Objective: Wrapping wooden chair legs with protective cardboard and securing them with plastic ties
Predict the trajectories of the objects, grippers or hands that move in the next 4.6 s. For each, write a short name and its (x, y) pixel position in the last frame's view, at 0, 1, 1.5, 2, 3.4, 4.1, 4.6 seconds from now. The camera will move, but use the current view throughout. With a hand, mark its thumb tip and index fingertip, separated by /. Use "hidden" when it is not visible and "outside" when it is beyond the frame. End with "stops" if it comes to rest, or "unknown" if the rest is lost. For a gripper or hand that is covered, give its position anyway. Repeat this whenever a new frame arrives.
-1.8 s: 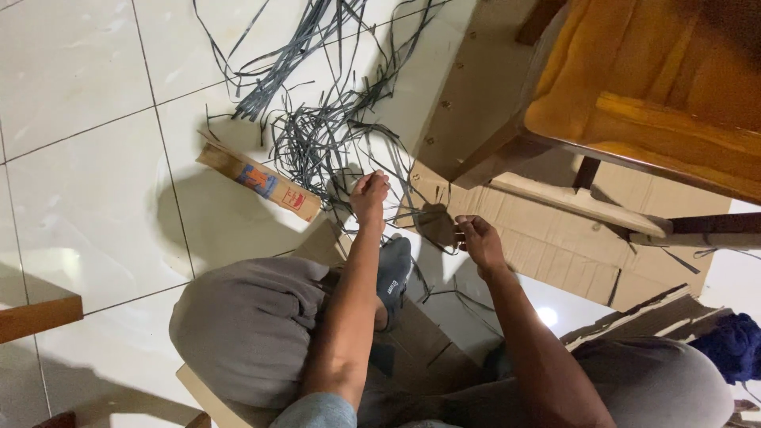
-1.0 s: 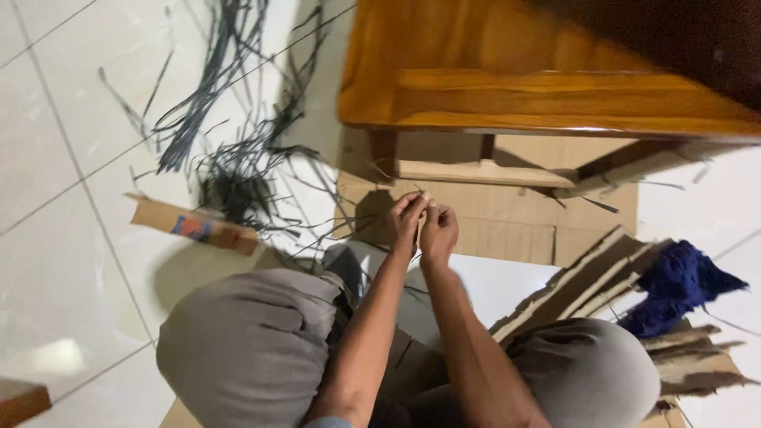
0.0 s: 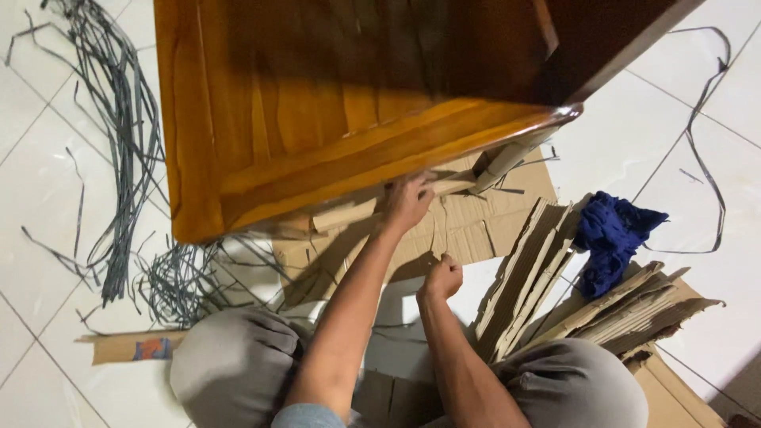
short dark plastic tie: (433, 229) (425, 201) (422, 199) (419, 196) (415, 198) (422, 179) (423, 183)
left hand: (433, 188)/(435, 177) (421, 199)/(415, 193) (423, 188)/(417, 188) (421, 177)/(409, 183) (405, 186)/(406, 184) (416, 174)/(407, 172) (414, 178)/(405, 185)
right hand: (445, 254)/(441, 258) (427, 182)/(426, 200) (422, 194)/(420, 204) (420, 202)/(419, 205) (419, 167)/(417, 148) (435, 185)/(438, 178) (423, 197)/(427, 184)

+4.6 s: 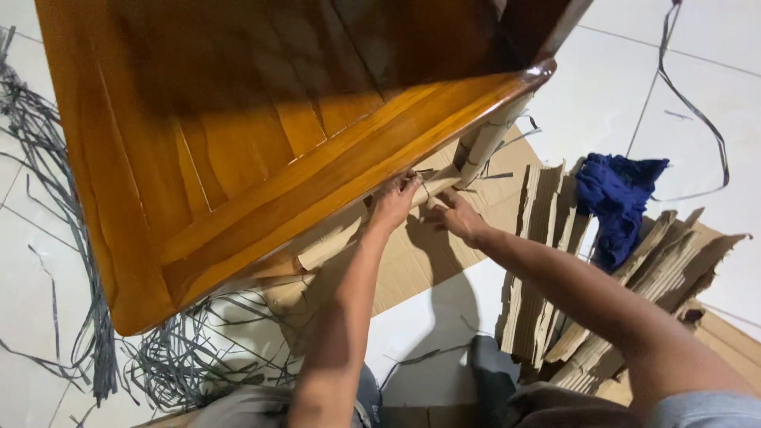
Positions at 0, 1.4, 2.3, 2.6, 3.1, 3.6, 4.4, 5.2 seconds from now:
left hand: (415, 187)/(407, 196) (426, 191)/(420, 179) (429, 193)/(428, 189) (427, 191)/(428, 190) (428, 196)/(416, 202) (428, 196)/(422, 197) (429, 199)/(431, 194) (424, 192)/(429, 185)
right hand: (431, 206)/(430, 191) (438, 216)/(438, 223) (440, 218)/(442, 212) (453, 215)/(453, 199) (435, 215)/(437, 211) (443, 217)/(444, 215) (438, 196)/(441, 193) (432, 194)/(434, 192)

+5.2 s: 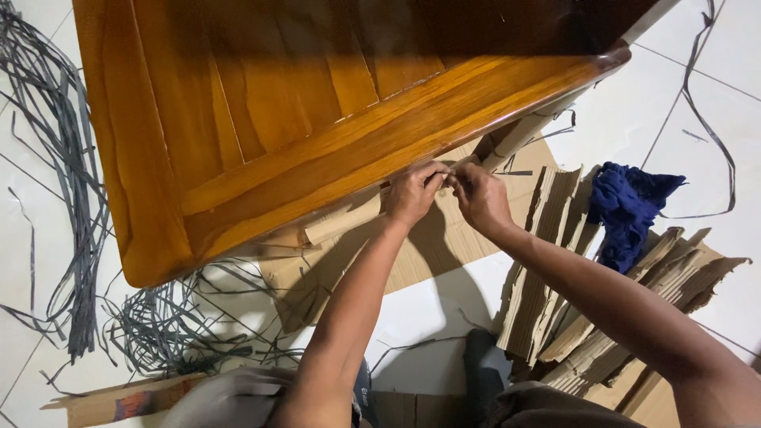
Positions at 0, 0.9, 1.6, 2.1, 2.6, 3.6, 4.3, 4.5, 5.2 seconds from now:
left hand: (441, 177)/(447, 171) (440, 175)/(435, 173) (437, 173)/(434, 182) (442, 173)/(432, 189) (441, 174)/(434, 188) (444, 181)/(437, 180) stops
right hand: (450, 180)/(452, 178) (458, 177)/(460, 183) (456, 192)/(458, 190) (459, 191)/(462, 196) (447, 187)/(447, 182) (452, 180)/(453, 182) (450, 180)/(450, 176) (449, 181)/(449, 175) (448, 187)/(447, 186)

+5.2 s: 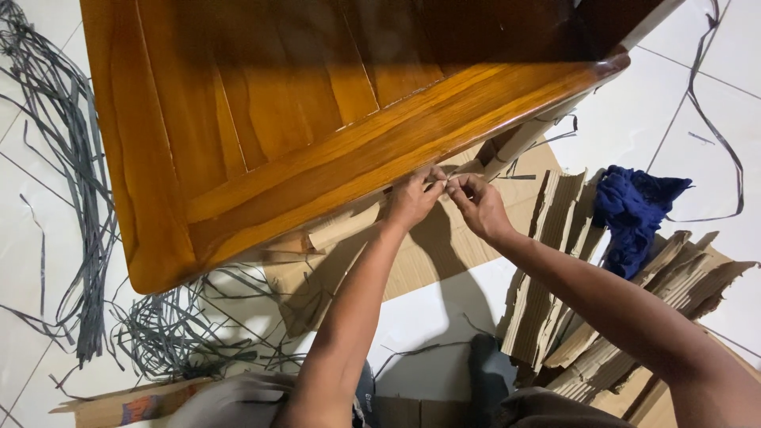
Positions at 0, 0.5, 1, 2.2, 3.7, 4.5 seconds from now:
right hand: (450, 192)/(449, 191) (448, 191)/(449, 190) (449, 190)/(449, 189) (454, 187)/(456, 183) (461, 181)/(463, 186) (457, 190)/(461, 195)

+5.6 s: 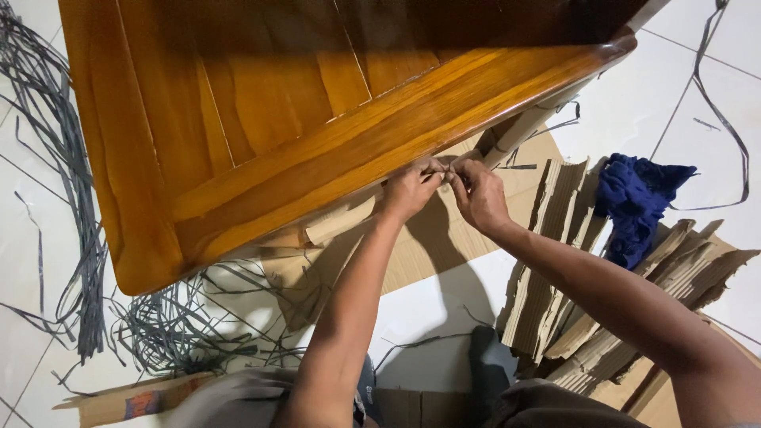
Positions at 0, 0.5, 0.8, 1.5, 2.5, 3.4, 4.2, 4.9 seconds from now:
left hand: (451, 176)/(435, 181) (444, 184)/(438, 178) (443, 183)/(436, 180) (443, 180)/(436, 178) (438, 183)/(439, 179) (440, 175)/(438, 174) (444, 189)/(440, 163) (419, 195)/(427, 166)
right hand: (450, 176)/(452, 175) (450, 176)/(459, 172) (448, 178)/(450, 175) (449, 181)/(449, 179) (447, 182)/(447, 181) (456, 198)/(458, 199) (440, 227)/(440, 221) (430, 244)/(433, 243)

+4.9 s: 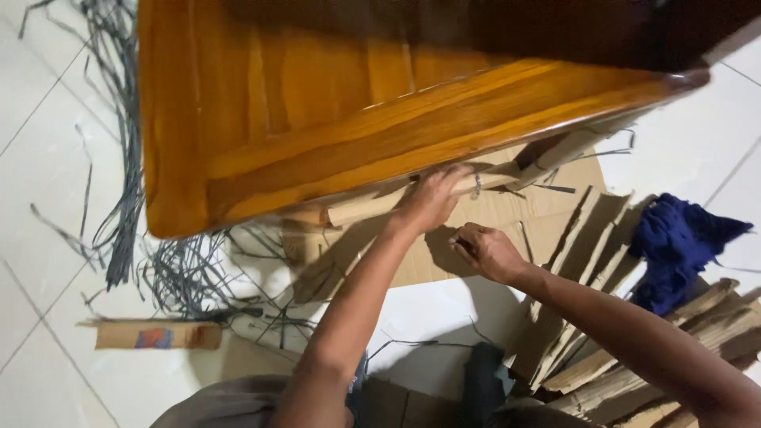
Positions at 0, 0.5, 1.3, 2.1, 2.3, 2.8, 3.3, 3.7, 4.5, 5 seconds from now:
short dark plastic tie: hidden hidden hidden hidden hidden (295, 243) (394, 244) (447, 245) (475, 208) (485, 200)
left hand: (454, 194)/(468, 168) (386, 253)/(388, 244) (294, 264)/(289, 270) (298, 240)/(287, 233) (296, 243)/(284, 234) (293, 246)/(287, 240) (413, 267)/(397, 250) (464, 275)/(456, 256) (458, 188)/(453, 173) (464, 171)/(464, 175)
right hand: (456, 246)/(459, 245) (438, 254)/(441, 251) (417, 267)/(417, 260) (432, 260)/(424, 251) (431, 259)/(427, 252) (432, 255)/(429, 251) (394, 225)/(394, 235) (422, 218)/(419, 227) (487, 218)/(481, 207) (489, 213)/(488, 199)

